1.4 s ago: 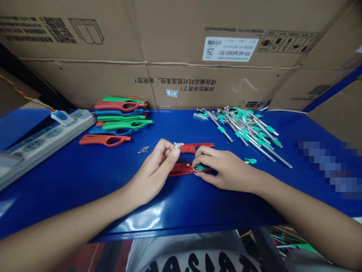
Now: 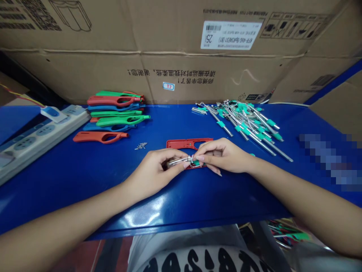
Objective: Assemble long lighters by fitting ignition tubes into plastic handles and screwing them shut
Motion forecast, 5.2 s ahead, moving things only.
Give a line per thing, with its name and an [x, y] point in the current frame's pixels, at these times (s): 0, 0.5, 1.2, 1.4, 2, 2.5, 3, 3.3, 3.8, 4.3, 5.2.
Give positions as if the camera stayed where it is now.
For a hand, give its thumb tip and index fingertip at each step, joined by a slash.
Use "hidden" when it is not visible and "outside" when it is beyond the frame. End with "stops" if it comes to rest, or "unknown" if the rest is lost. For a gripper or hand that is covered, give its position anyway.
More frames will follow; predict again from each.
right hand: [196, 161]/[194, 162] [196, 162]/[195, 163] [193, 165]/[199, 165] [193, 163]/[198, 164] [191, 156]/[198, 158] [190, 161]/[197, 160] [191, 159]/[197, 159] [191, 158]/[196, 161] [191, 163]/[196, 161] [190, 155]/[197, 161] [191, 154]/[195, 158]

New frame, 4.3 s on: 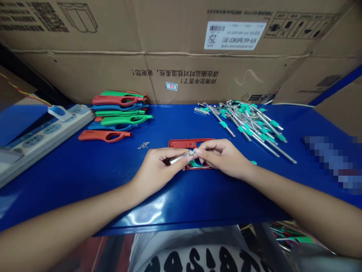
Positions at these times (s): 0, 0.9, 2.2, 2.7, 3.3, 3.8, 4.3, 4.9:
left hand: [193, 159]/[196, 155] [192, 160]/[194, 163] [188, 163]/[186, 161] [185, 168]/[186, 162] stops
right hand: [193, 154]/[199, 161] [193, 154]/[198, 158] [200, 143]/[199, 151] [201, 141]/[201, 150] [200, 141]/[201, 151] [198, 152]/[195, 156] [198, 164]/[189, 163] [199, 160]/[192, 163]

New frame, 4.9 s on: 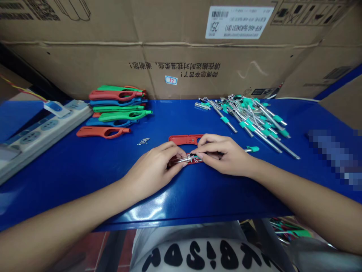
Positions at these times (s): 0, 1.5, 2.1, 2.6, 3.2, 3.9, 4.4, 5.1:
metal ignition tube with green collar: [248, 150] [253, 147] hidden hidden hidden hidden [237, 156] [237, 156]
left hand: [185, 163]/[186, 161] [183, 165]/[190, 161] [186, 173]/[203, 161] [185, 172]/[203, 163] [181, 169]/[201, 163] [186, 167]/[199, 160] [184, 164]/[196, 156] [183, 163]/[192, 156]
right hand: [200, 156]/[192, 159] [203, 153]/[200, 155] [210, 163]/[209, 162] [212, 157]/[208, 160] [214, 156]/[211, 159] [203, 159]/[208, 157] [214, 126]/[220, 135] [222, 125]/[221, 120]

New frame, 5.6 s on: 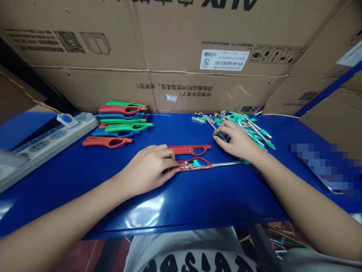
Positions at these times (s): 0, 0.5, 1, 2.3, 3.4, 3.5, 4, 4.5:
red handle cover half: [188, 150] [188, 150] [188, 150] [186, 146] [185, 162] [184, 162] [184, 162] [185, 159]
left hand: [179, 168]/[179, 169] [180, 167]/[180, 165] [179, 169]/[186, 159] [173, 153]/[181, 143] [170, 170]/[173, 163] [172, 169]/[173, 164] [173, 169]/[173, 162] [179, 164]/[173, 161]
right hand: [215, 137]/[214, 137] [210, 140]/[207, 139] [204, 123]/[200, 118] [205, 146]/[204, 147] [195, 170]/[186, 158] [195, 170]/[186, 158] [195, 169]/[187, 157] [195, 165]/[195, 160]

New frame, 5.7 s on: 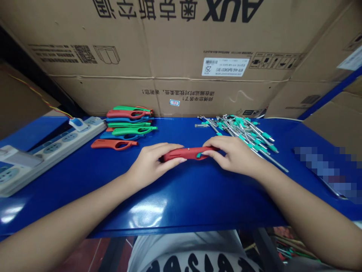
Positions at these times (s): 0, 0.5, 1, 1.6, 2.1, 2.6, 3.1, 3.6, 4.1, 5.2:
red lighter handle body with green trigger: [187, 155] [191, 157] [189, 164] [187, 161] [172, 151] [177, 161] [178, 167] [181, 172] [182, 169] [186, 167]
red handle cover half: [187, 152] [191, 154] [189, 162] [187, 158] [171, 150] [177, 160] [178, 165] [181, 171] [182, 167] [186, 165]
metal ignition tube with green collar: hidden hidden hidden hidden [204, 135] [202, 152] [234, 147] [236, 150] [237, 148] [217, 159]
left hand: [184, 161]/[184, 150] [183, 163]/[181, 157] [186, 168]/[186, 165] [185, 168]/[190, 156] [171, 156]/[178, 144] [177, 165]/[184, 154] [184, 172]/[184, 179] [182, 177]/[187, 179] [182, 173]/[191, 164] [183, 173]/[184, 160]
right hand: [204, 153]/[202, 152] [204, 160]/[191, 147] [200, 161]/[192, 161] [202, 156]/[204, 155] [219, 136]/[216, 127] [205, 154]/[200, 151] [202, 162]/[196, 160] [202, 165]/[197, 164] [201, 163]/[200, 163] [212, 162]/[215, 157]

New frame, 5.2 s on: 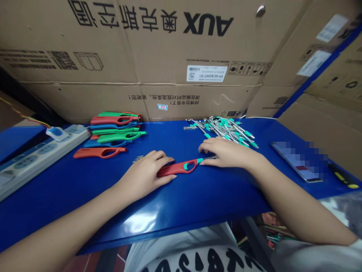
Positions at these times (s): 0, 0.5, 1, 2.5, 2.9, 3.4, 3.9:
red lighter handle body with green trigger: [177, 168] [178, 166] [181, 166] [199, 167] stops
red handle cover half: [177, 167] [178, 165] [181, 165] [199, 169] stops
metal ignition tube with green collar: [205, 159] [217, 157] [215, 158] hidden [244, 162] stops
black and yellow screwdriver: [341, 177] hidden hidden [199, 132] [198, 139] [195, 144] [196, 144]
left hand: [174, 175]/[174, 162] [170, 173]/[178, 164] [170, 175]/[182, 162] [184, 174]/[192, 163] [181, 170]/[182, 158] [180, 172]/[182, 170] [180, 171]/[181, 170]

